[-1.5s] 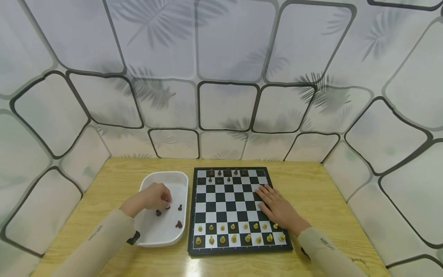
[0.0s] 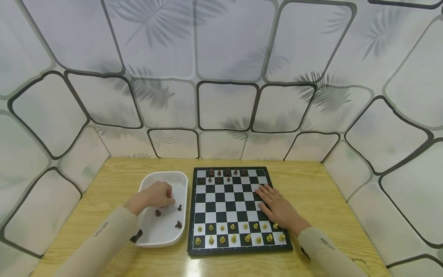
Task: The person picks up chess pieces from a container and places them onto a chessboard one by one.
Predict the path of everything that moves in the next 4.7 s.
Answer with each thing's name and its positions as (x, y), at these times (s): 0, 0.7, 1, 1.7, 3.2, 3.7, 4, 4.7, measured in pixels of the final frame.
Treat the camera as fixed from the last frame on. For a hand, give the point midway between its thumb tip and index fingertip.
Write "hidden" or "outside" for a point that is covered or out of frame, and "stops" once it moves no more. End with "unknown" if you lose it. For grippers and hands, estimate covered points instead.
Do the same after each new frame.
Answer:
dark brown chess piece: (171, 197) (173, 187) (175, 178) (189, 169) (235, 163) (245, 161) (251, 162) (256, 169)
left hand: (171, 202) (173, 189) (177, 180) (193, 171) (239, 165) (251, 161) (255, 163) (260, 169)

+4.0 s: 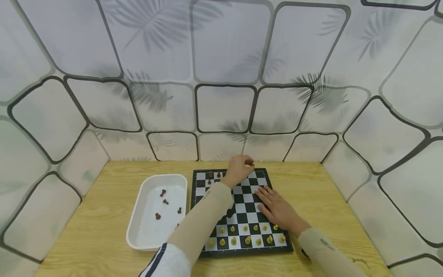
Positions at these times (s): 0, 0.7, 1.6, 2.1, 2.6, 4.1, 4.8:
dark brown chess piece: (250, 163) (255, 171) (255, 174) (252, 172) hidden (251, 174) (251, 174)
left hand: (254, 164) (259, 170) (258, 175) (254, 171) (256, 170) (193, 160) (171, 177)

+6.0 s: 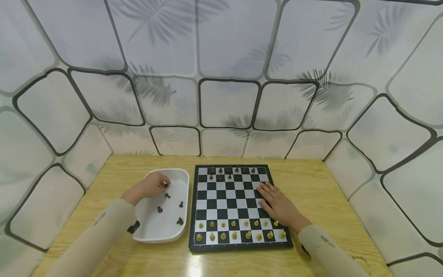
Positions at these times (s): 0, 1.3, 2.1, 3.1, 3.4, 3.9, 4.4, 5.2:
dark brown chess piece: (165, 185) hidden (164, 182) (169, 169) (174, 166) (182, 161) (192, 159) (213, 156)
left hand: (166, 187) (164, 194) (164, 186) (171, 173) (176, 169) (185, 164) (195, 161) (216, 158)

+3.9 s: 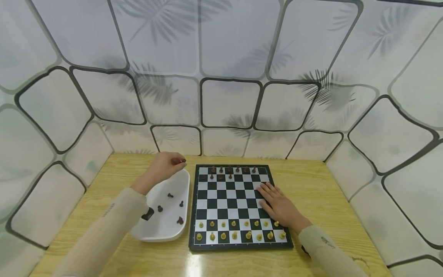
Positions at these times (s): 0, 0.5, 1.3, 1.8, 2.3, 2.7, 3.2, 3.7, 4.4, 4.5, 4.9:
dark brown chess piece: (183, 161) (193, 158) (214, 156) (233, 159) (249, 159) (256, 157) (262, 163) (264, 168) stops
left hand: (186, 164) (196, 161) (217, 158) (236, 162) (251, 161) (259, 159) (264, 164) (267, 168) (268, 171) (268, 170) (264, 168)

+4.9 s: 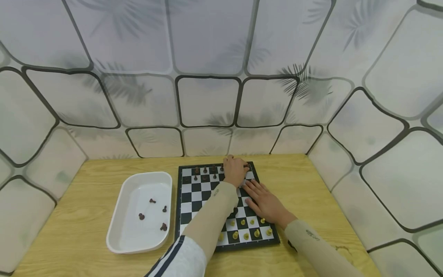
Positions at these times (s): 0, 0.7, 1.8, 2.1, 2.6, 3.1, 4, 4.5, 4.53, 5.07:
left hand: (249, 165) (246, 167) (217, 153) (201, 156) (177, 165) (157, 176) (153, 191) (151, 195) stops

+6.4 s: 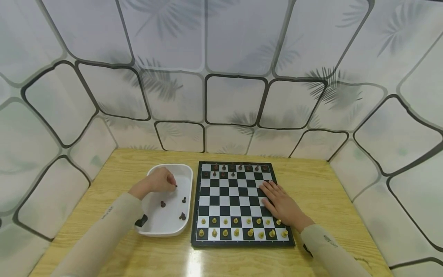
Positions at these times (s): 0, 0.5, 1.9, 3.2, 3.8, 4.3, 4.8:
dark brown chess pawn: (175, 186) (176, 174) (212, 162) (242, 167) (242, 170) (242, 172) (243, 174)
left hand: (175, 188) (178, 176) (213, 163) (243, 168) (244, 171) stops

